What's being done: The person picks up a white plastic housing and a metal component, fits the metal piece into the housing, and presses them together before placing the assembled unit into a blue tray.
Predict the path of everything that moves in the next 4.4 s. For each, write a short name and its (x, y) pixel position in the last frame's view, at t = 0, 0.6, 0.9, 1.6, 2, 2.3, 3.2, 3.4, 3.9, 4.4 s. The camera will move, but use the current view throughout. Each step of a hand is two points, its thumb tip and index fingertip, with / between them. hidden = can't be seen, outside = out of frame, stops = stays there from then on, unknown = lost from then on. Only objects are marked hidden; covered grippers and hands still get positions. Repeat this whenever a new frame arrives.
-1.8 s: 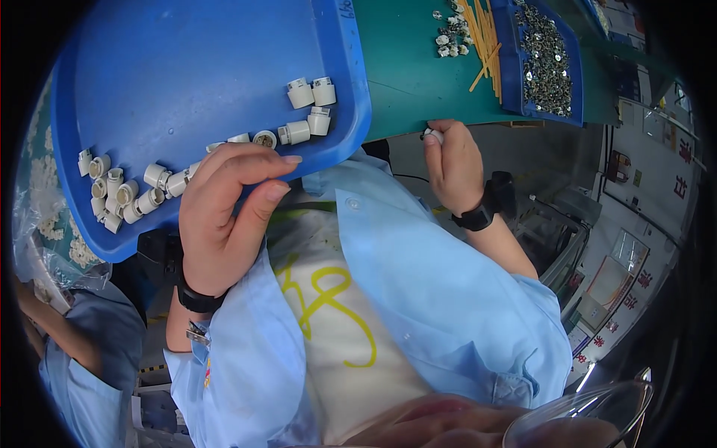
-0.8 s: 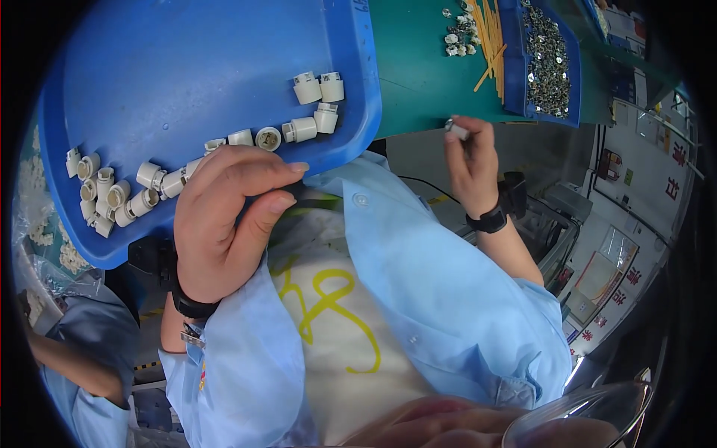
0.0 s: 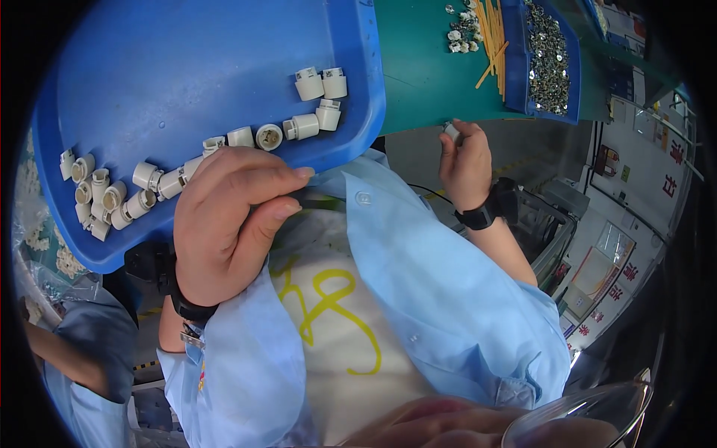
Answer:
white plastic housing with metal cap: (453, 132) (450, 132) (451, 128) (445, 116) (414, 130) (398, 151) (371, 183) (363, 182) (348, 182) (336, 175)
right hand: (446, 136)/(458, 124) (443, 136)/(453, 125) (442, 132)/(451, 120) (449, 142)/(441, 94) (388, 186)/(423, 107) (368, 224)/(411, 118) (316, 255)/(403, 156) (310, 251)/(390, 146) (289, 240)/(392, 151) (284, 222)/(367, 152)

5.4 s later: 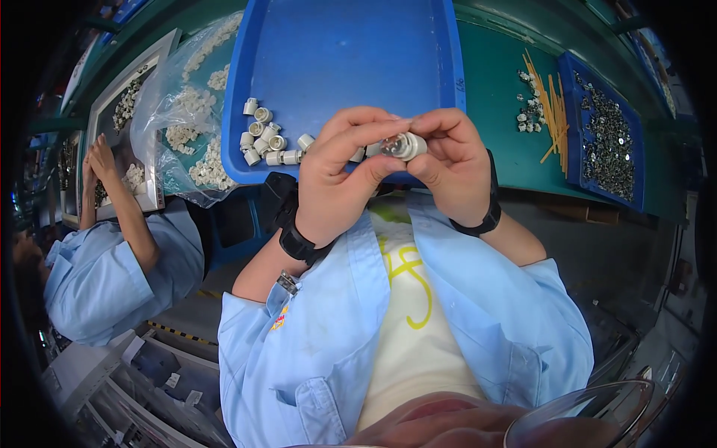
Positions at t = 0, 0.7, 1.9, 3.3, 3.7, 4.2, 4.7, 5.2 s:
white plastic housing with metal cap: (410, 147) (392, 140) (393, 168) (397, 172) (401, 182) (407, 172) (408, 164) (403, 168)
left hand: (396, 162)/(402, 125) (379, 140)/(400, 108) (382, 165)/(379, 154) (393, 155)/(385, 159) (396, 162)/(388, 167) (414, 158)/(403, 156) (399, 140)/(396, 145) (399, 152)/(388, 153)
right hand: (418, 163)/(412, 122) (405, 165)/(414, 136) (409, 173)/(405, 162) (412, 181)/(403, 159) (410, 189)/(391, 149) (417, 178)/(404, 147) (424, 173)/(402, 134) (412, 173)/(388, 139)

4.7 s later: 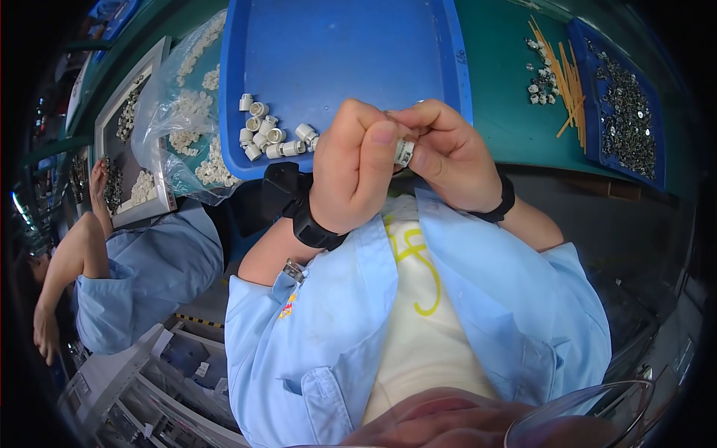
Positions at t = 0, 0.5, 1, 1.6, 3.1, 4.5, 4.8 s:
white plastic housing with metal cap: (402, 152) (398, 156) (385, 124) (385, 140) (387, 145) (428, 165) (425, 203)
left hand: (387, 128)/(387, 133) (390, 140)/(378, 142) (379, 127)/(383, 109) (420, 181)/(373, 117) (421, 184)/(369, 119) (410, 186)/(340, 61) (436, 286)/(470, 146)
right hand: (421, 160)/(394, 119) (408, 161)/(381, 126) (412, 119)/(394, 100) (406, 104)/(377, 106) unknown

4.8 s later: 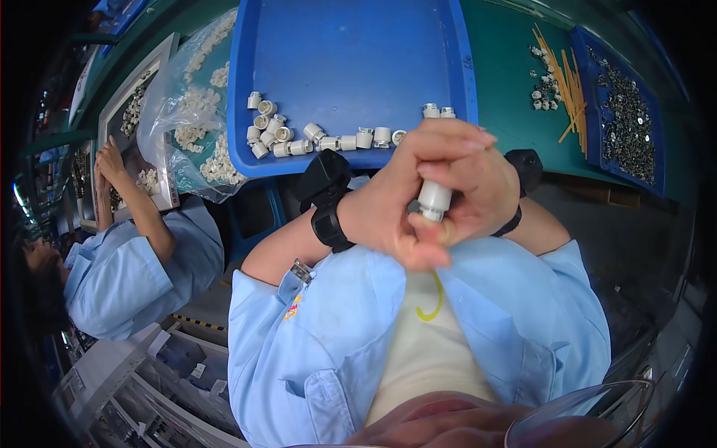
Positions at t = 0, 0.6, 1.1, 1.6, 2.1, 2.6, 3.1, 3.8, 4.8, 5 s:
white plastic housing with metal cap: (435, 198) (423, 172) (441, 187) (443, 224) (445, 163) (462, 160) (454, 158) (526, 147) (538, 180) (536, 183)
left hand: (444, 282)/(479, 142) (450, 266)/(451, 124) (463, 251)/(458, 120) (460, 238)/(482, 178) (439, 229)/(438, 112) (451, 183)/(452, 117) (453, 177)/(457, 131) (394, 141)/(402, 125) (378, 151)/(385, 142) (380, 153)/(387, 144)
right hand: (408, 218)/(426, 175) (399, 205)/(410, 158) (406, 189)/(425, 163) (406, 215)/(426, 197) (452, 211)/(428, 155) (485, 108)/(442, 176) (479, 102)/(436, 169) (517, 148)/(521, 138) (529, 179)/(539, 169) (531, 188)/(537, 178)

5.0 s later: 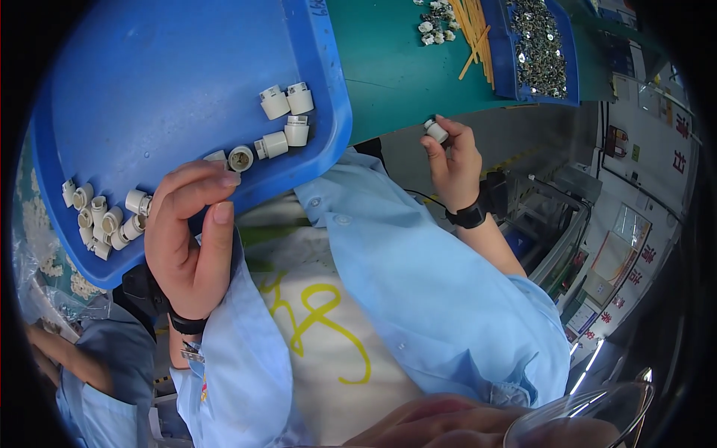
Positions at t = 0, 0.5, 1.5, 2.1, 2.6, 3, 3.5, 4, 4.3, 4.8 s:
white plastic housing with metal cap: (436, 131) (444, 129) (432, 130) (452, 134) (447, 144) (438, 127) (432, 135) stops
left hand: (220, 205)/(224, 184) (228, 204)/(229, 184) (228, 212)/(238, 194) (239, 206)/(242, 191) (244, 199)/(243, 186) (248, 197)/(249, 184) (253, 202)/(255, 187) (256, 202)/(258, 182) (256, 198)/(259, 178) (260, 195)/(264, 177)
right hand: (430, 138)/(436, 125) (430, 134)/(444, 121) (425, 134)/(436, 121) (459, 145)/(453, 115) (444, 158)/(451, 130) (426, 128)/(439, 115) (421, 135)/(432, 123) stops

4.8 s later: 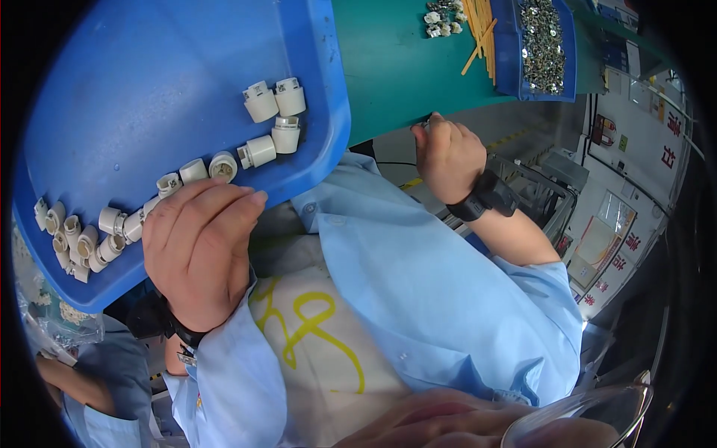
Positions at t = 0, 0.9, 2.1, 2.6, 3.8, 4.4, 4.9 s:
white plastic housing with metal cap: (426, 127) (437, 119) (436, 125) (433, 125) (375, 188) (270, 269) (245, 269)
left hand: (248, 214)/(252, 196) (240, 207)/(245, 195) (246, 212)/(254, 192) (244, 202)/(253, 183) (266, 247)/(267, 232) (227, 286)/(207, 255) (208, 291)/(180, 277)
right hand: (421, 128)/(434, 117) (426, 119)/(440, 106) (430, 123)/(439, 112) (429, 124)/(436, 111) (395, 235)/(346, 141) (254, 294)/(275, 278) (239, 291)/(227, 279)

